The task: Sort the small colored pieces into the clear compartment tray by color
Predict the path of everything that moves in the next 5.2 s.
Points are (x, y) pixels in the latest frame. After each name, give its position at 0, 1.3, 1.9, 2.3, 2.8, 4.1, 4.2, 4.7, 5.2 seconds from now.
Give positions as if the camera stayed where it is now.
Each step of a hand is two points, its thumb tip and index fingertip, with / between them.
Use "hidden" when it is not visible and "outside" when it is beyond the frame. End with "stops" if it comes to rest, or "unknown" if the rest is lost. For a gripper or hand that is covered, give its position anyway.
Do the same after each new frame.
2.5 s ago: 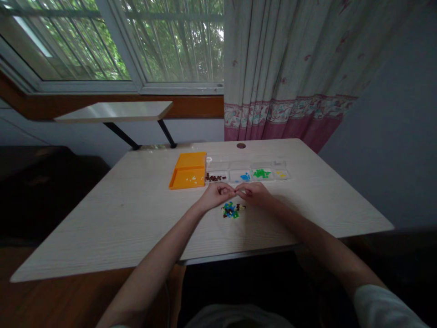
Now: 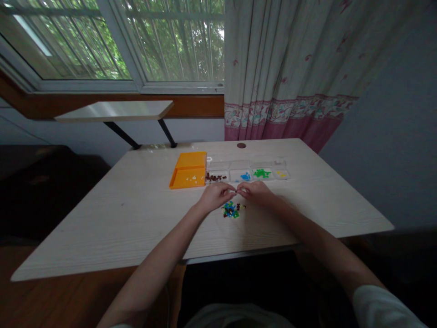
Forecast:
small white piece: (236, 190) (221, 175) hidden hidden hidden hidden hidden hidden hidden
small white piece: hidden hidden (240, 206) (238, 190) (236, 189) (220, 176) hidden hidden hidden
small white piece: hidden hidden hidden hidden hidden hidden hidden (237, 206) (238, 189)
left hand: (234, 194)/(235, 191) (222, 178)/(222, 176) (215, 175)/(213, 171) (234, 193)/(234, 192) (237, 193)/(236, 191) (221, 179)/(219, 177) (215, 175)/(212, 173) (196, 175)/(192, 172) (233, 191)/(235, 190)
right hand: (239, 191)/(238, 190) (244, 208)/(242, 205) (244, 209)/(242, 207) (240, 193)/(240, 191) (237, 192)/(238, 191) (243, 203)/(240, 203) (245, 205)/(240, 204) (243, 206)/(239, 205) (238, 191)/(239, 190)

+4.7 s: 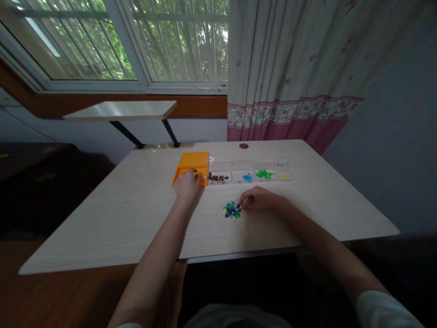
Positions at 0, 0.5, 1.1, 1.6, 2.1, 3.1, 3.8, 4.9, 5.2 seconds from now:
small white piece: (239, 207) (240, 190) (239, 189) (237, 186) (230, 179) hidden hidden hidden hidden
small brown piece: (246, 206) (246, 206) (246, 206) (246, 206) (246, 206) (246, 204) (240, 190) (226, 177) (225, 176)
left hand: (198, 174)/(195, 172) (235, 192)/(237, 190) (238, 193)/(237, 191) (235, 189)/(235, 187) (229, 182)/(230, 179) (200, 176)/(196, 176) (239, 193)/(238, 193) (223, 179)/(224, 177) (223, 178)/(224, 177)
right hand: (245, 207)/(241, 206) (240, 192)/(241, 191) (239, 191)/(240, 190) (241, 190)/(239, 189) (248, 209)/(246, 205) (250, 205)/(247, 205) unknown

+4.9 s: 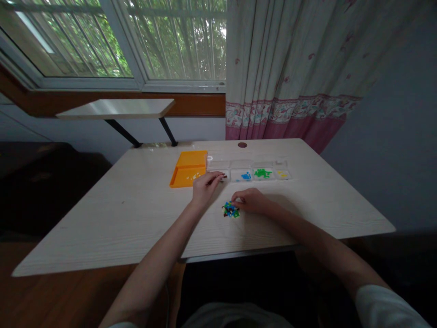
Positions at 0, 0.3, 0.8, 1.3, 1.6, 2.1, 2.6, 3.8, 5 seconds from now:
small green piece: hidden (232, 201) (234, 193) (235, 189) (234, 188) (236, 188) (244, 179) hidden hidden
small blue piece: hidden hidden hidden hidden hidden hidden (226, 202) (234, 188) (250, 174)
left hand: (222, 177)/(222, 176) (221, 177)/(222, 175) (218, 176)/(215, 178) (234, 193)/(234, 191) (233, 192)/(233, 190) (233, 195)/(230, 194) (227, 202)/(223, 203) (234, 190)/(233, 190) (229, 201)/(225, 201)
right hand: (233, 204)/(233, 202) (234, 202)/(234, 201) (235, 193)/(235, 194) (235, 188)/(236, 191) (236, 189)/(235, 188) (238, 189)/(236, 186) (246, 180)/(243, 178) (236, 192)/(235, 191) (252, 177)/(250, 174)

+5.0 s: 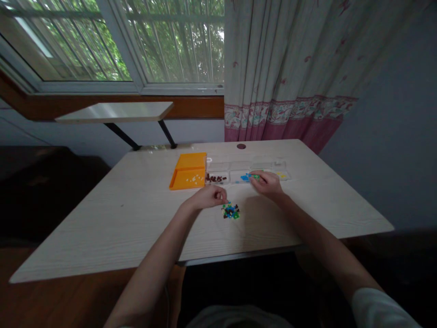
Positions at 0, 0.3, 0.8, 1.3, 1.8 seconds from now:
small green piece: hidden hidden (224, 199) (226, 198) (233, 193)
left hand: (228, 203)/(224, 203) (226, 199)/(223, 200) (222, 201)/(224, 199) (224, 199)/(226, 199) (231, 196)/(232, 194)
right hand: (251, 178)/(249, 176) (252, 177)/(251, 174) (252, 175)/(252, 173) (248, 179)/(247, 177) (234, 197)/(233, 192)

